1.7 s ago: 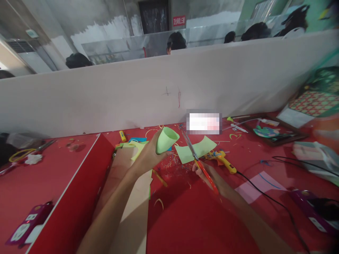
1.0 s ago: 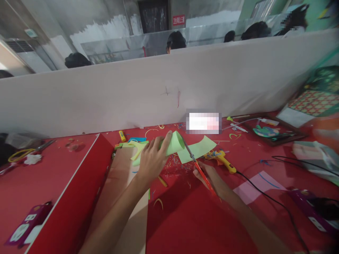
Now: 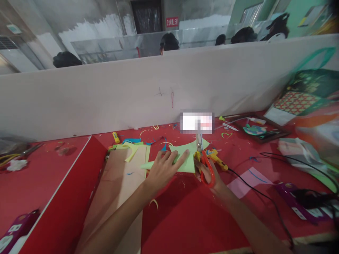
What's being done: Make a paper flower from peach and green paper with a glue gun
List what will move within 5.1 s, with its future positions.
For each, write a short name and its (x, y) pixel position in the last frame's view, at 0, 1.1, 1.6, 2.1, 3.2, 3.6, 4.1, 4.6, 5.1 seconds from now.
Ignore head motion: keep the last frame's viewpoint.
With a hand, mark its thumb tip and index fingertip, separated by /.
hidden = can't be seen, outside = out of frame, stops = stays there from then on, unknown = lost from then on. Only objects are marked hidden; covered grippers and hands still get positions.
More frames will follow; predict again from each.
green paper cone: (179, 162) (169, 145) (167, 145) (164, 146) (160, 140) (158, 144) (159, 143) (153, 137) (186, 161)
scissors with red and yellow handles: (202, 155) (193, 161) (192, 161) (193, 161) (195, 158) (192, 159) (193, 160) (184, 165) (181, 165)
left hand: (170, 163)/(189, 152) (166, 154)/(166, 133) (165, 155)/(165, 134) (164, 158)/(163, 134) (166, 152)/(159, 130) (169, 149)/(162, 138) (170, 149)/(163, 139) (161, 146)/(154, 133) (186, 173)/(183, 149)
right hand: (191, 159)/(197, 168) (187, 164)/(193, 170) (186, 169)/(193, 172) (187, 170)/(191, 170) (190, 164)/(193, 169) (187, 166)/(192, 170) (188, 165)/(194, 170) (187, 171)/(188, 163) (187, 171)/(185, 158)

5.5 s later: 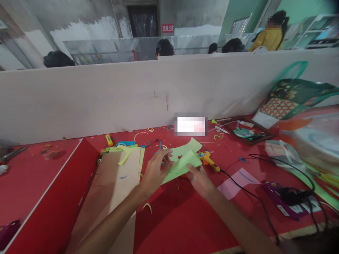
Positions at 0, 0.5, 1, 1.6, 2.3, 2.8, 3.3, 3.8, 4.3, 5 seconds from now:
green paper cone: (183, 166) (180, 166) (184, 160) (161, 142) (146, 124) stops
peach paper sheet: (118, 173) (118, 173) (118, 173) (118, 173) (118, 173) (118, 173) (118, 173) (118, 173) (113, 171) (103, 167)
left hand: (173, 162)/(173, 154) (161, 155)/(157, 167) (160, 156)/(164, 145) (144, 132)/(149, 131) (149, 119)/(144, 116) (140, 120)/(137, 117) (133, 164)/(131, 165) (134, 153)/(136, 152) (129, 141)/(132, 142) (148, 184)/(154, 181)
right hand: (187, 164)/(186, 157) (189, 162)/(189, 158) (198, 155)/(195, 151) (193, 159)/(184, 156) (189, 162)/(181, 164) (183, 164)/(183, 168) (183, 177)/(180, 172) (184, 175)/(178, 172) (173, 171)/(172, 172) (134, 138)/(136, 143)

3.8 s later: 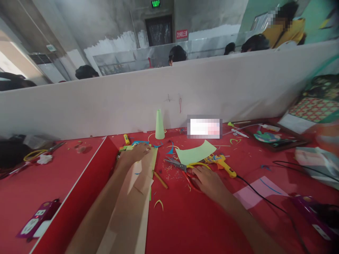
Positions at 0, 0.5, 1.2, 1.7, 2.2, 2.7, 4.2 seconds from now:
peach paper sheet: (136, 170) (137, 162) (138, 154) (172, 133) (192, 150) (183, 162) (186, 175)
left hand: (148, 151)/(150, 150) (144, 139)/(147, 141) (160, 181)/(166, 179) (150, 165)/(150, 153) (159, 159)/(163, 160) (160, 161)/(159, 164) (165, 164)/(166, 159)
right hand: (196, 176)/(191, 173) (185, 170)/(184, 172) (149, 137)/(151, 142) (189, 126)/(190, 129) (214, 148)/(213, 148) (200, 156)/(200, 161) (199, 159)/(197, 157)

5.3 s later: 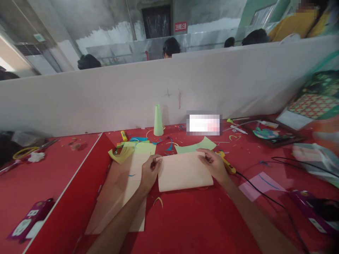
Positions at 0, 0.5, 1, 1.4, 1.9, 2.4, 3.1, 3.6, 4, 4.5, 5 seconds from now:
peach paper sheet: (184, 172) (184, 172) (184, 173) (184, 173) (181, 172) (178, 186) (185, 166) (185, 166) (183, 174) stops
left hand: (161, 160)/(161, 159) (161, 160)/(160, 159) (160, 160)/(160, 158) (161, 160)/(160, 159) (159, 158)/(159, 157) (160, 162)/(161, 165) (162, 159)/(165, 151) (169, 163)/(165, 164) (172, 167)/(172, 165) (161, 157)/(159, 162) (166, 160)/(164, 168)
right hand: (199, 156)/(196, 153) (199, 156)/(197, 154) (200, 154)/(197, 153) (200, 154)/(198, 155) (198, 155)/(196, 159) (192, 172)/(194, 176) (194, 158)/(203, 167) (194, 158)/(201, 167) (190, 162)/(199, 170) stops

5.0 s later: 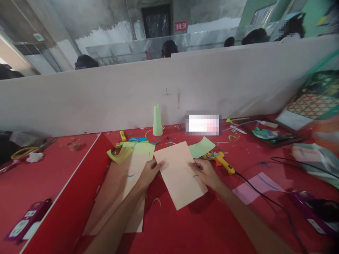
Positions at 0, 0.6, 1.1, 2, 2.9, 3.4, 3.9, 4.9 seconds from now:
peach paper sheet: (180, 174) (187, 181) (188, 171) (194, 163) (187, 184) (188, 173) (187, 163) (184, 162)
left hand: (164, 160)/(162, 168) (175, 176)/(173, 180) (173, 172)/(171, 176) (171, 171)/(167, 176) (167, 163)/(163, 173) (168, 169)/(170, 157) (172, 171)/(176, 171) (170, 167)/(172, 172)
right hand: (189, 163)/(198, 171) (190, 162)/(196, 171) (197, 157)/(202, 168) (205, 152)/(214, 168) (191, 163)/(192, 171) (194, 157)/(198, 167) (193, 157)/(202, 167) (190, 162)/(193, 171)

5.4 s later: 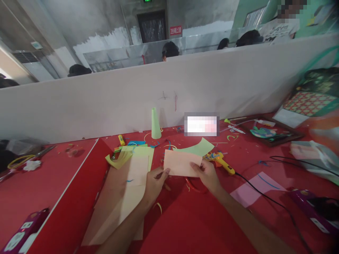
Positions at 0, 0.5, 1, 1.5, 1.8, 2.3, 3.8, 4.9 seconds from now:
peach paper sheet: (183, 164) (179, 175) (180, 175) (181, 176) (181, 177) (178, 180) (185, 182) (184, 181)
left hand: (169, 169)/(169, 176) (164, 166)/(165, 164) (165, 167)/(165, 165) (164, 166)/(164, 167) (163, 167)/(163, 168) (163, 167)/(165, 168) (167, 168)/(163, 164) (167, 167)/(168, 167)
right hand: (190, 163)/(189, 162) (189, 163)/(186, 161) (190, 163)/(187, 163) (191, 162)/(187, 164) (190, 163)/(188, 164) (188, 167)/(188, 171) (187, 169)/(195, 178) (186, 168)/(195, 175)

